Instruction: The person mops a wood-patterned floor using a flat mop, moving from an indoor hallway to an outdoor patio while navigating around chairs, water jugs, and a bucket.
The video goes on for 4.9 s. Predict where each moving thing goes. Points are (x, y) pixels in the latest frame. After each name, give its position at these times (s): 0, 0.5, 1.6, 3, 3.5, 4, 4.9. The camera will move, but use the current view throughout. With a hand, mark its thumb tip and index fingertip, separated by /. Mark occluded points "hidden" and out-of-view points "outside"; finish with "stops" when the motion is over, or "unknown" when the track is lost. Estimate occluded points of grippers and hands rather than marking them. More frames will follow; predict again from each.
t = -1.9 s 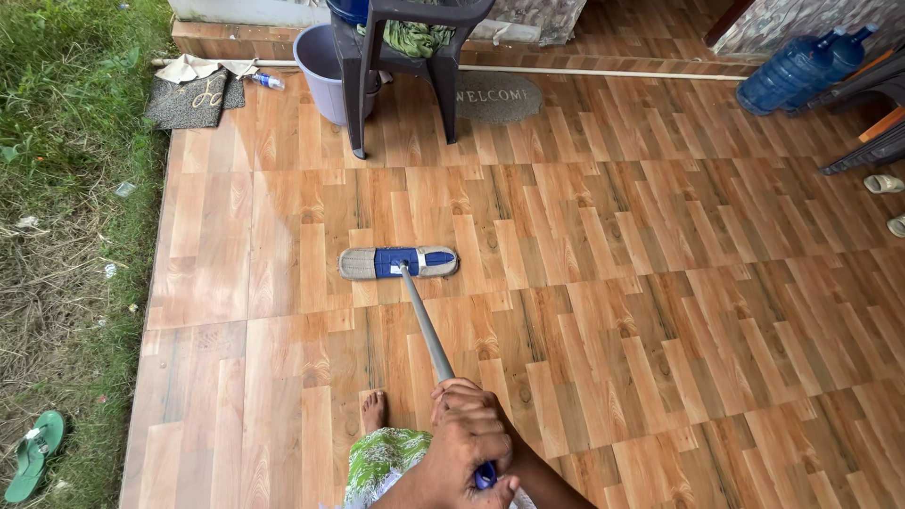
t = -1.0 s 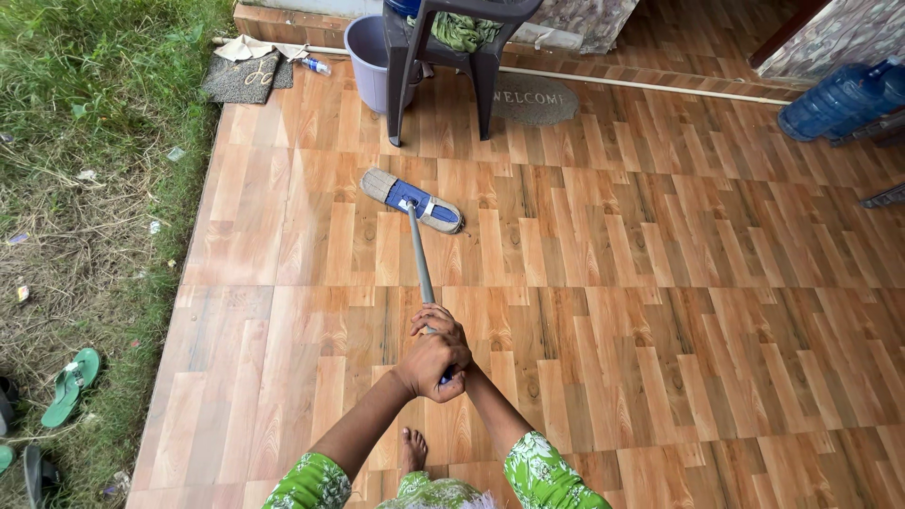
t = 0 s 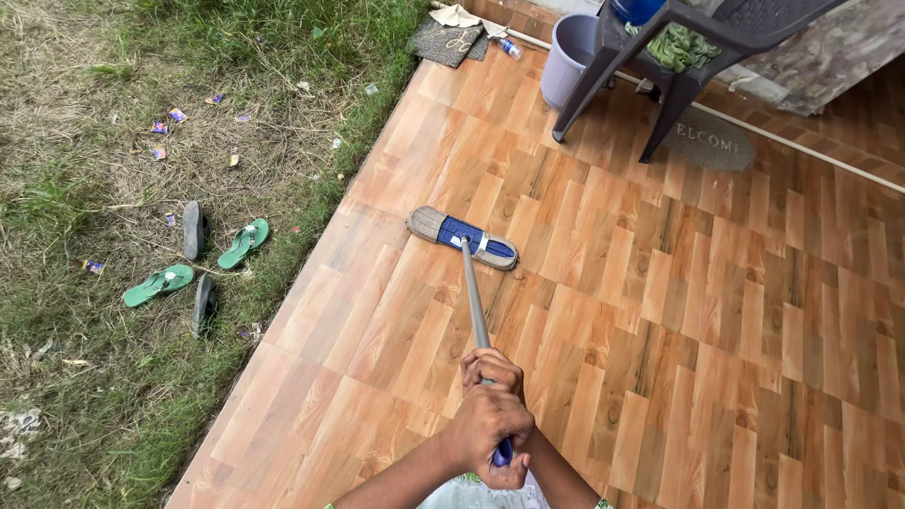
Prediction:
flat mop with blue head and grey handle: (464, 242) (485, 89) (519, 197) (515, 33) outside outside (560, 104)
left hand: (520, 466)/(502, 444) (520, 260)/(514, 236) (629, 381)/(615, 368) (584, 163)/(574, 154) (532, 118)/(526, 112) (516, 53)/(509, 51) (664, 216)/(646, 221)
right hand: (466, 386)/(471, 382) (490, 234)/(493, 230) (551, 356)/(552, 354) (532, 162)/(530, 165) (496, 109)/(503, 113) (485, 52)/(490, 57) (588, 212)/(594, 214)

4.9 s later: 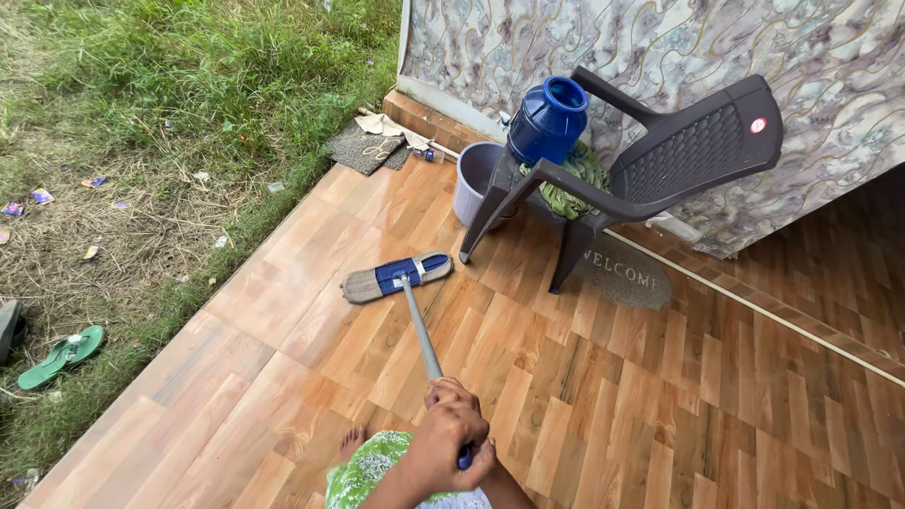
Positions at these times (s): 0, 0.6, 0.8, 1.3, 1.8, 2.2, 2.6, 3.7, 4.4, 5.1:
flat mop with blue head and grey handle: (403, 280) (424, 308) (422, 341) (351, 466) (404, 398) outside outside (550, 424) (569, 342) (603, 458)
left hand: (490, 448)/(470, 450) (479, 502)/(477, 484) outside outside outside outside outside outside outside outside
right hand: (437, 404)/(446, 407) (437, 438)/(444, 432) (437, 481)/(444, 474) outside outside outside outside outside (523, 485)/(527, 471) outside

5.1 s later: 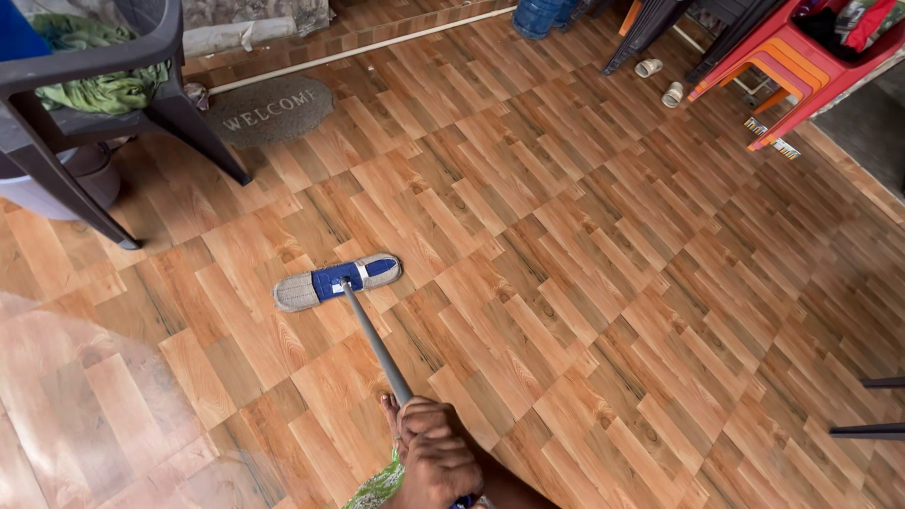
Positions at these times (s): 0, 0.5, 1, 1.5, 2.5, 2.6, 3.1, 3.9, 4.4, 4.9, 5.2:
flat mop with blue head and grey handle: (344, 284) (338, 136) (333, 122) (341, 126) (362, 46) (362, 52) (412, 95) (441, 16) (444, 24) (494, 90) (481, 82)
left hand: (477, 490)/(465, 478) (409, 308)/(402, 293) (403, 317)/(401, 307) (422, 306)/(411, 307) (400, 203)/(398, 199) (407, 212)/(403, 208) (539, 219)/(529, 219) (521, 126)/(512, 120) (528, 157)/(521, 154) (621, 186)/(602, 194) (605, 208)/(586, 216)
right hand: (404, 438)/(404, 416) (366, 292)/(365, 278) (365, 295)/(373, 291) (370, 280)/(381, 279) (376, 201)/(385, 196) (380, 202)/(388, 197) (458, 218)/(474, 210) (472, 138)/(476, 133) (482, 159)/(487, 152) (541, 199)/(541, 188) (536, 208)/(531, 194)

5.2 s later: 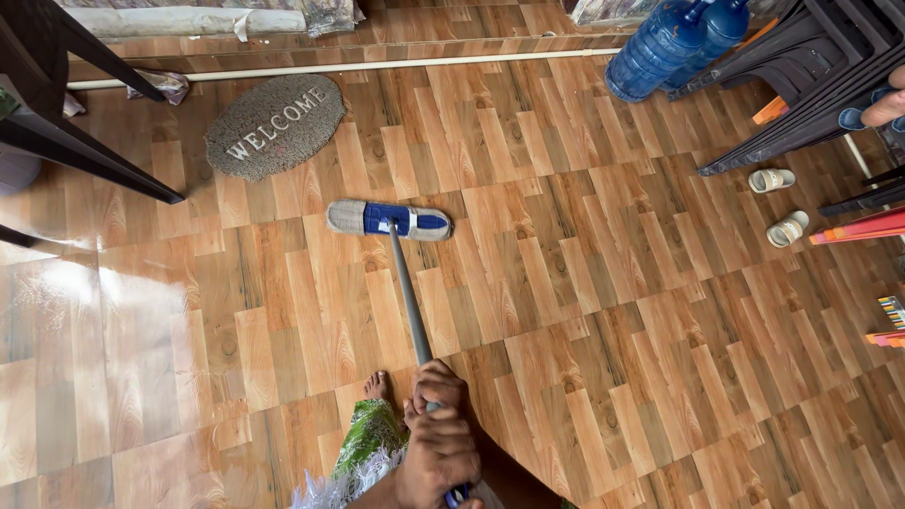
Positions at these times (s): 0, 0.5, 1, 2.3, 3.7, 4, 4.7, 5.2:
flat mop with blue head and grey handle: (392, 223) (403, 89) (408, 90) (495, 180) (427, 405) (384, 288) outside outside
left hand: (476, 493)/(458, 477) (465, 284)/(462, 261) (468, 304)/(466, 282) (622, 362)/(608, 341) outside (577, 472)/(555, 440) outside outside
right hand: (412, 420)/(417, 395) (424, 254)/(421, 238) (424, 267)/(430, 256) (544, 315)/(562, 316) outside (485, 424)/(500, 419) outside outside

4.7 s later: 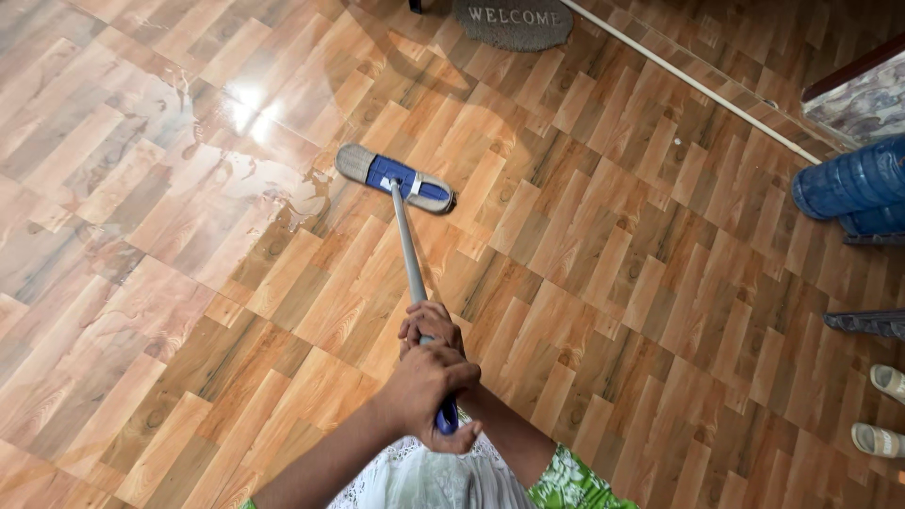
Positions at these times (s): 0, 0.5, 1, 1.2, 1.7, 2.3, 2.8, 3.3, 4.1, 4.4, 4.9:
flat mop with blue head and grey handle: (394, 181) (298, 184) (271, 67) (266, 120) (211, 106) (187, 37) (202, 32) (210, 87) outside outside outside
left hand: (472, 429)/(457, 391) (442, 454)/(415, 422) (438, 274)/(420, 256) (458, 306)/(435, 291) (446, 282)/(412, 279) (404, 141)/(381, 135) (433, 121)/(409, 123) (490, 77)/(460, 93) (286, 41)/(267, 54) (130, 29)/(101, 33) (97, 34)/(94, 60)
right hand: (403, 349)/(423, 352) (373, 363)/(386, 364) (375, 234)/(386, 230) (379, 275)/(395, 272) (352, 264)/(371, 257) (346, 142)/(337, 142) (348, 144)/(360, 131) (386, 151)/(399, 137) (225, 110)/(237, 98) (118, 102)/(112, 99) (45, 105)/(42, 83)

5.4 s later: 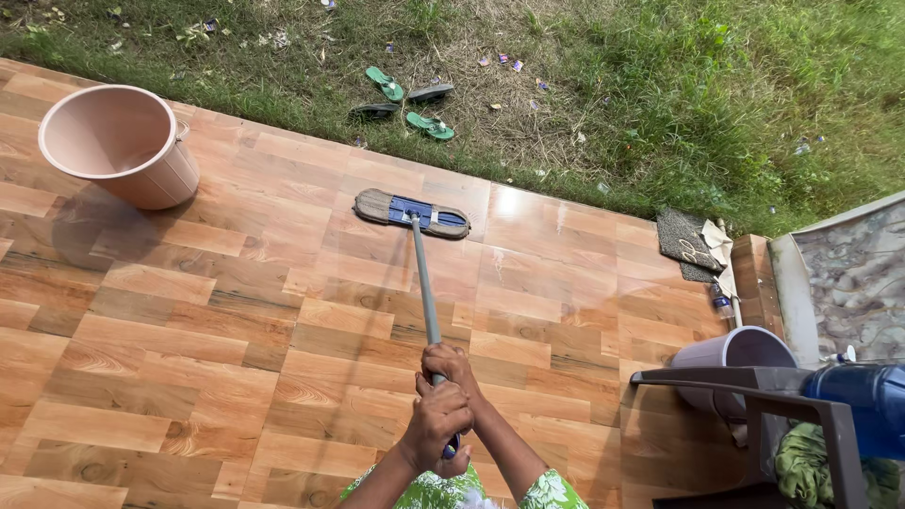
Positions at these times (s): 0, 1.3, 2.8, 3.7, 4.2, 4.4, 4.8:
flat mop with blue head and grey handle: (413, 216) (458, 318) (481, 396) (489, 428) outside outside (447, 414)
left hand: (465, 449)/(458, 428) outside outside outside outside outside outside
right hand: (420, 376)/(432, 374) (441, 480)/(458, 488) outside outside outside outside outside

